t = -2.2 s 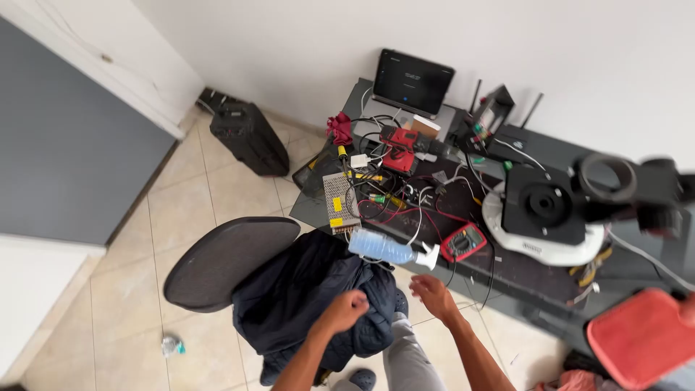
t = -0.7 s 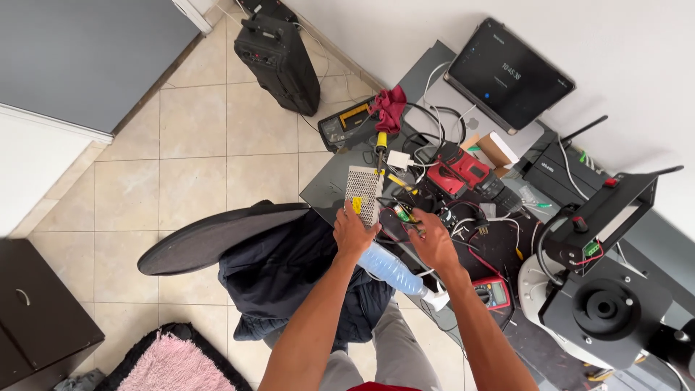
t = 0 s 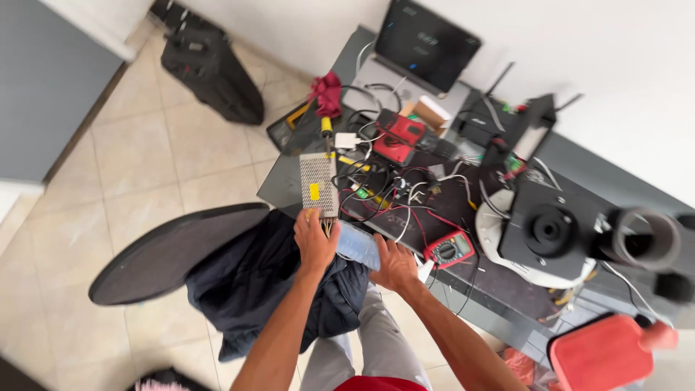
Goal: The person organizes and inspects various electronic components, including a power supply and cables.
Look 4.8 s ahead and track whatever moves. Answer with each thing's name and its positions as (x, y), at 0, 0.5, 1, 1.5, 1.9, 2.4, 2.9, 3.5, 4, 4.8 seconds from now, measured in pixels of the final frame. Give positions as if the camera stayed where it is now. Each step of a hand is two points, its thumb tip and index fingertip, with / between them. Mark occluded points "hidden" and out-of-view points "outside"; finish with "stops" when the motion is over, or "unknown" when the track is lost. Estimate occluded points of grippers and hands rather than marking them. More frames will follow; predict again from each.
clear blue spray bottle: (361, 247) (408, 322) outside (595, 366) (593, 341) (597, 322) stops
perforated metal power supply: (318, 185) (321, 184) (321, 184) (321, 184) (321, 184) (321, 184) (321, 184) (321, 184) (335, 185) (326, 185)
white cable with green tip: (408, 220) (408, 220) (408, 220) (408, 220) (408, 220) (409, 232) (411, 242) (446, 244) (472, 250) (437, 254)
left hand: (337, 225)/(312, 206) (380, 337)/(396, 308) outside/(480, 379) (488, 383)/(482, 358) (442, 345)/(428, 326) (435, 271)/(425, 250) (407, 260)/(412, 253) (372, 238)/(363, 227) (338, 202)/(321, 203) (355, 212)/(299, 189)
right hand: (373, 276)/(379, 233) (428, 383)/(438, 337) outside outside outside (628, 376)/(647, 373) (429, 240)/(434, 238) (453, 240)/(445, 236) (465, 262)/(468, 256) (417, 288)/(417, 282)

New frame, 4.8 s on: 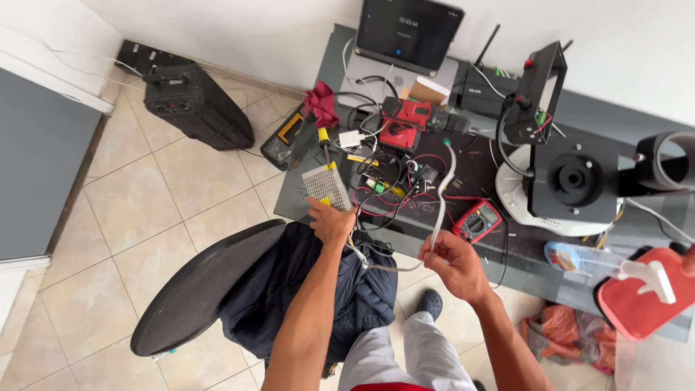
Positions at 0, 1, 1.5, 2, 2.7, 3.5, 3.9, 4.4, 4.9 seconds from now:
perforated metal power supply: (327, 190) (313, 203) (334, 233) (365, 259) (341, 208) (354, 181) (355, 166) (329, 139) (317, 121)
office chair draped with navy jacket: (201, 288) (201, 288) (201, 288) (201, 288) (201, 288) (196, 279) (176, 278) (125, 244) (92, 131)
white cable with green tip: (438, 228) (445, 232) (440, 267) (432, 269) (405, 225) (406, 184) (407, 171) (379, 146) (365, 130)
left hand: (358, 208)/(304, 199) (338, 214)/(294, 213) (355, 250)/(321, 238) (388, 278)/(349, 264) (373, 224)/(321, 225) (251, 231)/(242, 215) (227, 227)/(219, 210) (228, 197)/(210, 188) (273, 171)/(266, 162)
right hand: (426, 258)/(424, 253) (440, 241)/(433, 247) (439, 298)/(431, 294) (434, 289)/(426, 292) (387, 258)/(401, 250) (375, 217)/(384, 207) (374, 199)/(379, 190) (344, 167)/(352, 161) (327, 148)/(342, 147)

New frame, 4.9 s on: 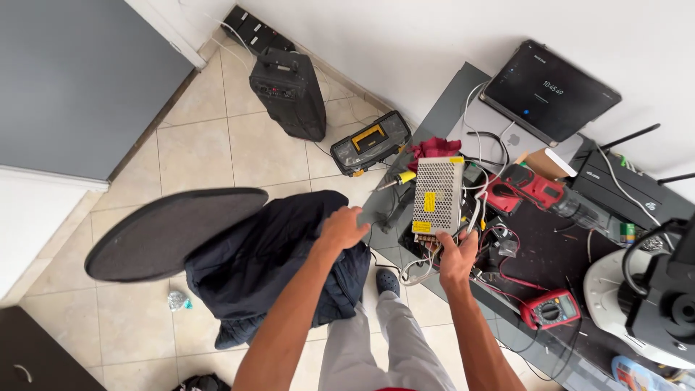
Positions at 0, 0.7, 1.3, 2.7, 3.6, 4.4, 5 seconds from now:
perforated metal power supply: (438, 198) (429, 184) (448, 207) (424, 213) (398, 204) (402, 209) (405, 214)
white cable with green tip: (476, 213) (456, 205) (470, 228) (435, 237) (407, 226) (408, 228) (413, 233)
black power cord: (386, 266) (386, 266) (386, 266) (386, 266) (372, 270) (368, 274) (363, 267)
left hand: (367, 226)/(359, 209) (365, 177)/(363, 179) (398, 184)/(398, 187) (378, 207)/(377, 205) (404, 191)/(403, 192) (393, 187)/(398, 189) (376, 207)/(378, 210)
right hand: (440, 231)/(457, 235) (417, 215)/(433, 223) (422, 232)/(436, 243) (410, 236)/(426, 241) (387, 225)/(404, 233) (391, 228)/(406, 237) (384, 222)/(420, 240)

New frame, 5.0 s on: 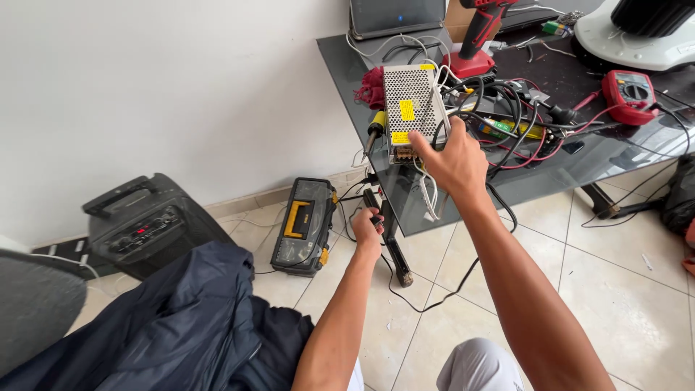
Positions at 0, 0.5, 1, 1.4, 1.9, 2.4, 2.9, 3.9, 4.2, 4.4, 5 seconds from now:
perforated metal power supply: (414, 110) (414, 93) outside outside hidden hidden outside outside outside hidden hidden
white cable with green tip: (444, 114) (450, 92) outside hidden hidden hidden outside hidden hidden hidden hidden
black power cord: (421, 311) (419, 328) (421, 290) (431, 280) (564, 297) (535, 251) (535, 251) (528, 207) (568, 178) (576, 166) (642, 184)
left hand: (371, 210)/(376, 211) (355, 217)/(365, 220) (387, 129)/(417, 141) outside unknown
right hand: (407, 142)/(455, 120) (425, 113)/(436, 136) outside unknown

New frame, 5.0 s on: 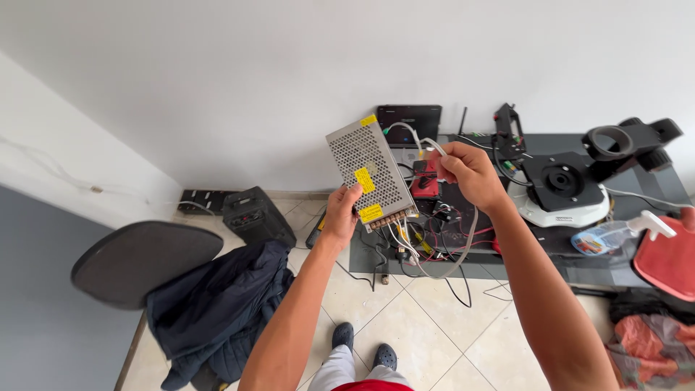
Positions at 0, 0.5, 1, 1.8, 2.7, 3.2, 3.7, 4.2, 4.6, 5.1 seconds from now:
perforated metal power supply: (370, 173) (336, 205) (294, 244) (448, 340) outside outside outside outside outside outside
white cable with green tip: (475, 217) (436, 239) (414, 288) outside outside outside outside outside outside outside
black power cord: (371, 282) (343, 306) (292, 333) (378, 381) outside outside outside outside outside hidden
left hand: (358, 186)/(365, 192) (322, 215)/(328, 224) (278, 245)/(282, 261) (422, 327)/(431, 339) outside outside outside outside outside outside
right hand: (444, 157)/(432, 159) (370, 195)/(370, 194) (305, 259)/(310, 238) outside outside outside outside outside outside outside

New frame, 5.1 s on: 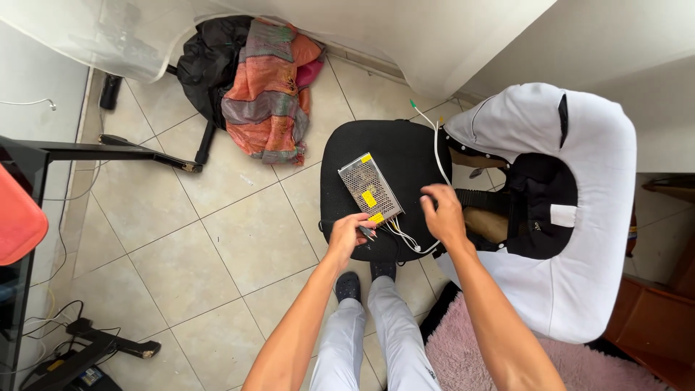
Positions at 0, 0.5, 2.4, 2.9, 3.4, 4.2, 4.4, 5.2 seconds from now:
left hand: (358, 220)/(368, 213) (380, 216)/(392, 209) outside outside outside outside outside outside
right hand: (428, 196)/(427, 186) (393, 224)/(389, 217) unknown

